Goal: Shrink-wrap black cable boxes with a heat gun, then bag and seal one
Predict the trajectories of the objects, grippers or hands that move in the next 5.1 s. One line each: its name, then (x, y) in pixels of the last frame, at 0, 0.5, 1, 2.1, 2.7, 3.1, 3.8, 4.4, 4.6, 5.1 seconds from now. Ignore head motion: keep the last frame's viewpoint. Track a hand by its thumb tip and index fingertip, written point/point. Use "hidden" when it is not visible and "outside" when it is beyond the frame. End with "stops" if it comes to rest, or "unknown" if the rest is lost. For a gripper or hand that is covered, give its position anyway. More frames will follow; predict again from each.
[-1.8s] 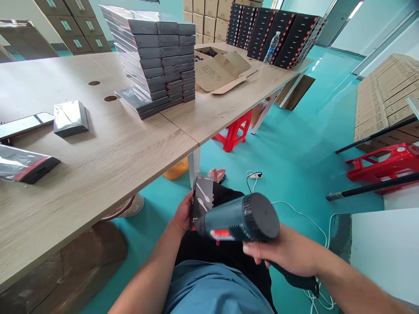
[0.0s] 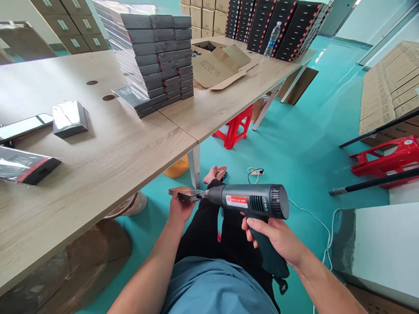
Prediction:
dark heat gun with red label: (255, 201) (249, 198) (254, 199) (257, 209) (252, 173) (241, 221) (268, 196) (255, 191) (243, 191) (247, 187)
black cable box with red end: (186, 194) (185, 194) (186, 196) (192, 195) (195, 203) (191, 200) (194, 207) (196, 210) (196, 208) (195, 202)
left hand: (178, 187)/(180, 188) (177, 190)/(183, 187) (180, 193)/(182, 188) (189, 198)/(190, 194) (191, 201)/(192, 196) (185, 188)/(192, 191) (189, 193)/(205, 191) (192, 192)/(207, 197) (192, 192)/(204, 196) (187, 188)/(199, 188)
right hand: (243, 219)/(238, 226) (239, 218)/(236, 227) (249, 213)/(242, 213) (253, 226)/(244, 225) (247, 190)/(240, 191) (245, 248)/(248, 258) (264, 206)/(253, 206) (251, 207)/(242, 207) (240, 214)/(238, 221) (242, 207)/(239, 214)

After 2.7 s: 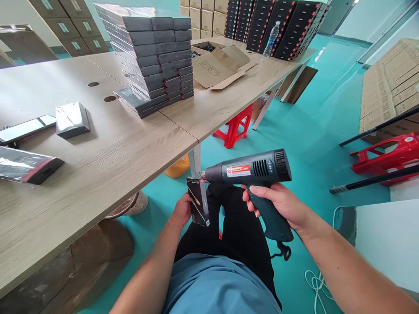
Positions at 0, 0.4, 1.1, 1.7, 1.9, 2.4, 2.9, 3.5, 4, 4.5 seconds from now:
dark heat gun with red label: (254, 171) (243, 218) (270, 194) (257, 189) (245, 189) (249, 185) (252, 179) (244, 215) (247, 203) (241, 199)
black cable box with red end: (198, 201) (193, 199) (197, 205) (198, 209) (198, 206) (197, 201) (196, 196) (191, 194) (190, 191) (183, 195)
left hand: (194, 200)/(195, 195) (187, 187)/(194, 190) (192, 191)/(207, 190) (195, 191)/(209, 196) (195, 191)/(207, 195) (189, 187)/(201, 188) (188, 185)/(201, 185) (183, 181)/(198, 179) (182, 184)/(193, 180) (172, 190)/(184, 185)
right hand: (249, 188)/(242, 189) (247, 244)/(251, 254) (266, 204)/(255, 204) (253, 204)/(244, 205) (242, 211)/(241, 218) (244, 204)/(242, 212) (249, 199)/(249, 208) (251, 235)/(255, 241) (240, 224)/(239, 235) (237, 218)/(233, 225)

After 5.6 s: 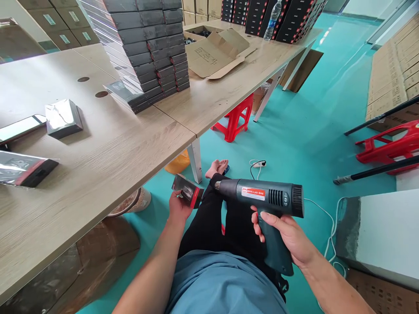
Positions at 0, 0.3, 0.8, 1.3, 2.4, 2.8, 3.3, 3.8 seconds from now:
dark heat gun with red label: (268, 197) (266, 200) (269, 203) (256, 183) (247, 179) (253, 184) stops
black cable box with red end: (187, 191) (187, 191) (191, 192) (197, 197) (192, 188) (191, 188) (190, 190) (188, 192)
left hand: (184, 191)/(184, 186) (185, 192)/(186, 186) (186, 194)/(185, 190) (191, 196)/(193, 190) (189, 195)/(185, 186) (187, 195)/(189, 184) (186, 194)/(191, 185) (181, 195)/(185, 188)
right hand: (262, 213)/(253, 210) (262, 215)/(250, 213) (264, 224)/(258, 227) (251, 202)/(241, 199) (244, 203)/(239, 207) (250, 202)/(244, 203) (240, 207)/(236, 213) (250, 206)/(243, 206)

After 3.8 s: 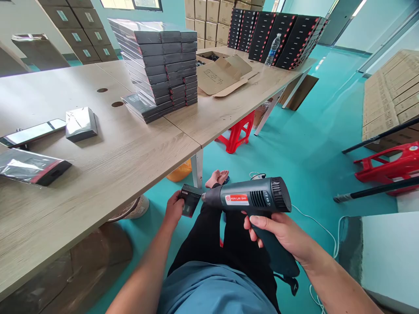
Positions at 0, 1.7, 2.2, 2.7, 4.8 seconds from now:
dark heat gun with red label: (252, 196) (256, 217) (280, 257) (348, 276) (225, 74)
black cable box with red end: (190, 200) (187, 205) (188, 207) (203, 235) outside
left hand: (183, 202)/(187, 195) (175, 197)/(183, 194) (179, 201)/(188, 196) (199, 219)/(209, 210) outside
right hand: (251, 216)/(244, 216) (244, 241)/(240, 249) (271, 277)/(256, 263) (327, 294)/(299, 277) (227, 84)/(225, 84)

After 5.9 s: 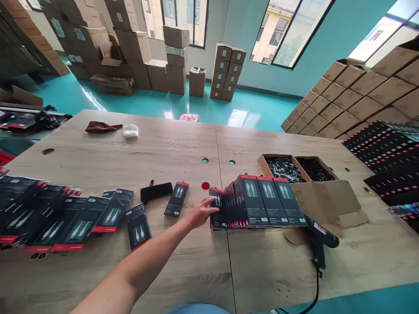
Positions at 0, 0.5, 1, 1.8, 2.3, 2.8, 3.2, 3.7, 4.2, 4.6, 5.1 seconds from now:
black cable box with red end: (177, 199) (177, 199) (186, 227) (178, 261) (188, 250) (187, 256) (201, 278) outside outside outside outside
left hand: (210, 211)/(219, 210) (185, 213)/(173, 199) (202, 238)/(187, 229) (180, 258)/(193, 249) (189, 244)/(199, 247) unknown

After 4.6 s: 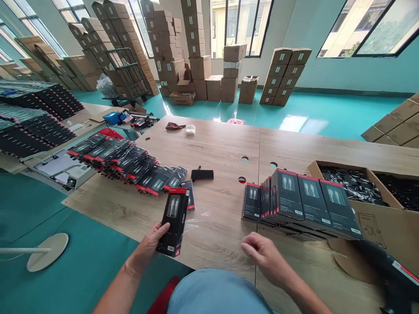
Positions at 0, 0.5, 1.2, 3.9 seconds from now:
black cable box with red end: (174, 222) (198, 237) (150, 196) (135, 173)
crumpled clear plastic film: hidden hidden (154, 203) (96, 195)
stack of clear plastic bags: (191, 130) (191, 130) (191, 130) (131, 168)
left hand: (173, 225)/(178, 226) (189, 233)/(198, 238) (156, 200)/(162, 193) (104, 184)/(108, 193)
right hand: (243, 239)/(244, 243) (205, 223)/(199, 223) (168, 191)/(160, 194) (127, 164)/(136, 163)

